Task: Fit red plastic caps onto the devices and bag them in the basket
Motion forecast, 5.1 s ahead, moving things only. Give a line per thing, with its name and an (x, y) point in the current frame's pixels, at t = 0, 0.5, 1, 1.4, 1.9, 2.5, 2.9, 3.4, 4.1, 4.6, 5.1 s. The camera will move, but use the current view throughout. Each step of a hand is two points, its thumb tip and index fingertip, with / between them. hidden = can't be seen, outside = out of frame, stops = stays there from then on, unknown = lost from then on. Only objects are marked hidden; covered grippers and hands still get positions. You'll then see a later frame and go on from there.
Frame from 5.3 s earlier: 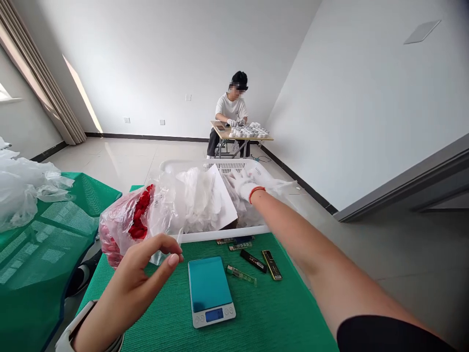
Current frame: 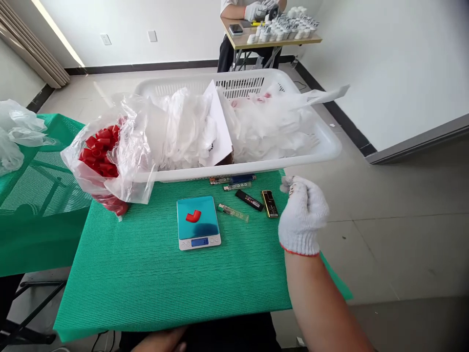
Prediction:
black and gold lighter: (270, 203) (268, 198) (266, 200) (264, 202) (257, 198) (263, 193) (263, 191) (263, 189) (254, 205) (231, 216) (208, 231)
left hand: (181, 351)/(194, 327) (186, 235)/(185, 232) (197, 217)/(193, 215) (195, 218)/(196, 214) (194, 220)/(192, 215) (193, 222)/(191, 217) (193, 223)/(190, 217) (192, 221)/(190, 213) (190, 219)/(192, 211) (191, 221)/(194, 218) (186, 220)/(192, 219)
right hand: (300, 185)/(287, 180) (259, 198)/(272, 199) (263, 203)/(271, 198) (262, 205)/(270, 199) (255, 201)/(261, 192) (262, 195)/(266, 185) (260, 194)/(265, 186) (259, 192)/(266, 184) (263, 190)/(253, 203) (240, 204)/(230, 212) (215, 217)/(209, 226)

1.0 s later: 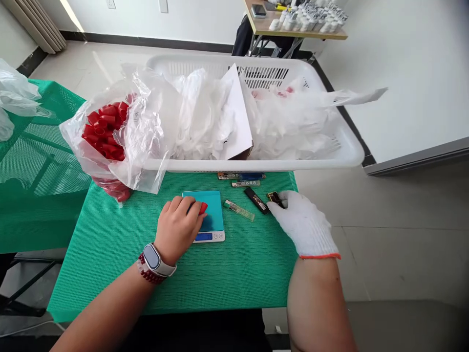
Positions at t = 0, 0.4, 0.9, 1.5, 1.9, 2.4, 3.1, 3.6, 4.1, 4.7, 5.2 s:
red plastic elbow cap: (202, 208) (204, 209) (202, 211) (201, 212) (201, 212) (200, 210) (202, 211) (202, 212) (195, 210) (203, 223) (202, 224)
black and gold lighter: (276, 200) (274, 202) (268, 198) (275, 193) (276, 191) (279, 189) (272, 206) (247, 215) (221, 228) stops
left hand: (204, 211)/(200, 208) (204, 212)/(204, 208) (202, 214)/(201, 209) (202, 217)/(200, 211) (202, 218)/(200, 211) (201, 215)/(200, 207) (199, 213)/(202, 205) (200, 215)/(202, 212) (196, 214)/(201, 213) (198, 224)/(203, 231) (197, 224)/(201, 230)
right hand: (270, 203)/(279, 198) (269, 205)/(278, 200) (264, 200)/(269, 191) (272, 195)/(276, 185) (270, 194)/(275, 186) (271, 192)/(278, 184) (280, 191)/(265, 202) (255, 203)/(241, 210) (227, 214)/(218, 222) (228, 219)/(219, 224) (227, 222)/(216, 226)

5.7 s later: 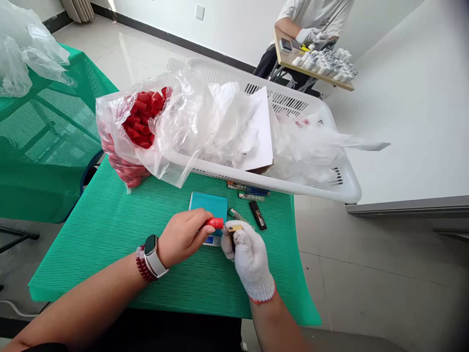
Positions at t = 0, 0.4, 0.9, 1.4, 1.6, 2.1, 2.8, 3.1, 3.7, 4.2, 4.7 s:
red plastic elbow cap: (215, 224) (217, 229) (219, 231) (218, 227) (217, 223) (217, 221) (215, 218) (217, 223) (215, 218) stops
left hand: (214, 225)/(213, 226) (216, 231)/(215, 231) (218, 235)/(216, 231) (218, 228)/(218, 228) (217, 225)/(216, 226) (217, 223)/(216, 224) (214, 220)/(216, 222) (215, 222)/(216, 227) (214, 219)/(210, 219) (214, 218)/(212, 216) (216, 219)/(216, 214)

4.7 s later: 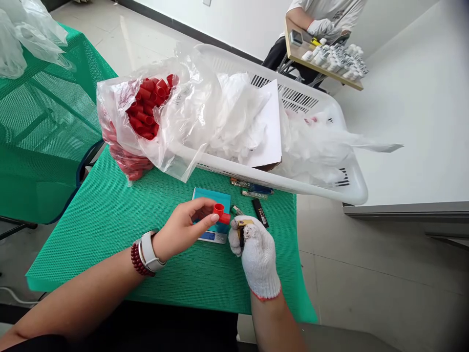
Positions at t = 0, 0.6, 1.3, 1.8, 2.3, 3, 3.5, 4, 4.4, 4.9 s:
red plastic elbow cap: (221, 213) (220, 213) (218, 211) (220, 212) (223, 217) (218, 210) (211, 208) (210, 210) (215, 208) (222, 218)
black and gold lighter: (242, 232) (239, 231) (238, 231) (238, 231) (240, 231) (238, 234) (279, 210) (277, 213) stops
left hand: (221, 215)/(220, 211) (221, 218)/(218, 214) (218, 213)/(218, 208) (220, 216)/(219, 210) (223, 221)/(221, 215) (219, 215)/(215, 210) (212, 210)/(210, 208) (214, 212)/(209, 210) (217, 212)/(214, 206) (222, 224)/(222, 217)
right hand: (246, 222)/(232, 225) (245, 222)/(230, 226) (241, 221)/(228, 226) (241, 220)/(228, 227) (245, 219)/(231, 225) (242, 221)/(228, 229) (273, 209)/(270, 205) unknown

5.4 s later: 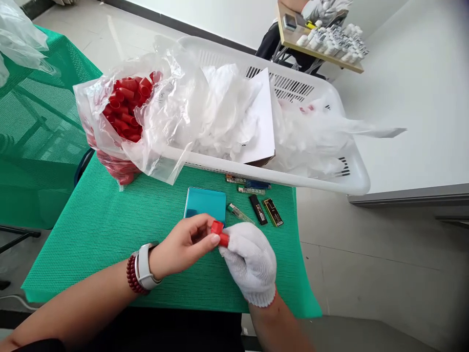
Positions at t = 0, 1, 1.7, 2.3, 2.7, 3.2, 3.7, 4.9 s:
red plastic elbow cap: (220, 234) (216, 233) (218, 231) (219, 233) (218, 230) (215, 227) (195, 246) (199, 253)
left hand: (224, 236)/(216, 241) (218, 231)/(210, 245) (219, 232)/(212, 241) (220, 235)/(215, 238) (220, 234)/(217, 233) (216, 230)/(215, 227) (199, 251)/(198, 250) (202, 261)/(202, 252)
right hand: (222, 246)/(220, 243) (218, 247)/(216, 243) (220, 244)/(220, 240) (222, 242)/(222, 240) (221, 240)/(223, 240) (219, 238)/(217, 235) (205, 262)/(202, 258) (207, 265)/(204, 261)

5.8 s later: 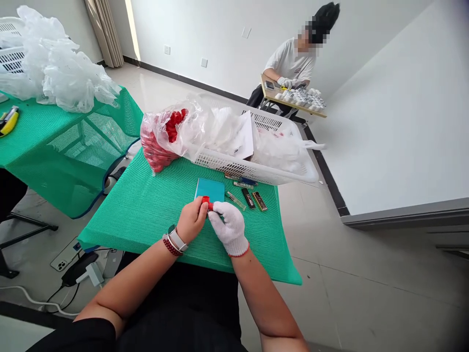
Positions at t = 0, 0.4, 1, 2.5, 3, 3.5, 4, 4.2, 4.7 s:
red plastic elbow cap: (207, 203) (211, 204) (210, 206) (211, 211) (213, 211) (210, 207) (213, 210) stops
left hand: (207, 202)/(208, 209) (212, 206)/(213, 206) (214, 209)/(213, 206) (212, 205)/(209, 218) (213, 205)/(211, 216) (216, 208)/(215, 208) stops
right hand: (211, 212)/(209, 210) (221, 205)/(216, 205) (216, 211)/(211, 209) (212, 212)/(210, 216) (213, 212)/(211, 219) (215, 211)/(212, 212) (222, 212)/(219, 211) (220, 212)/(216, 212) (218, 216)/(214, 215)

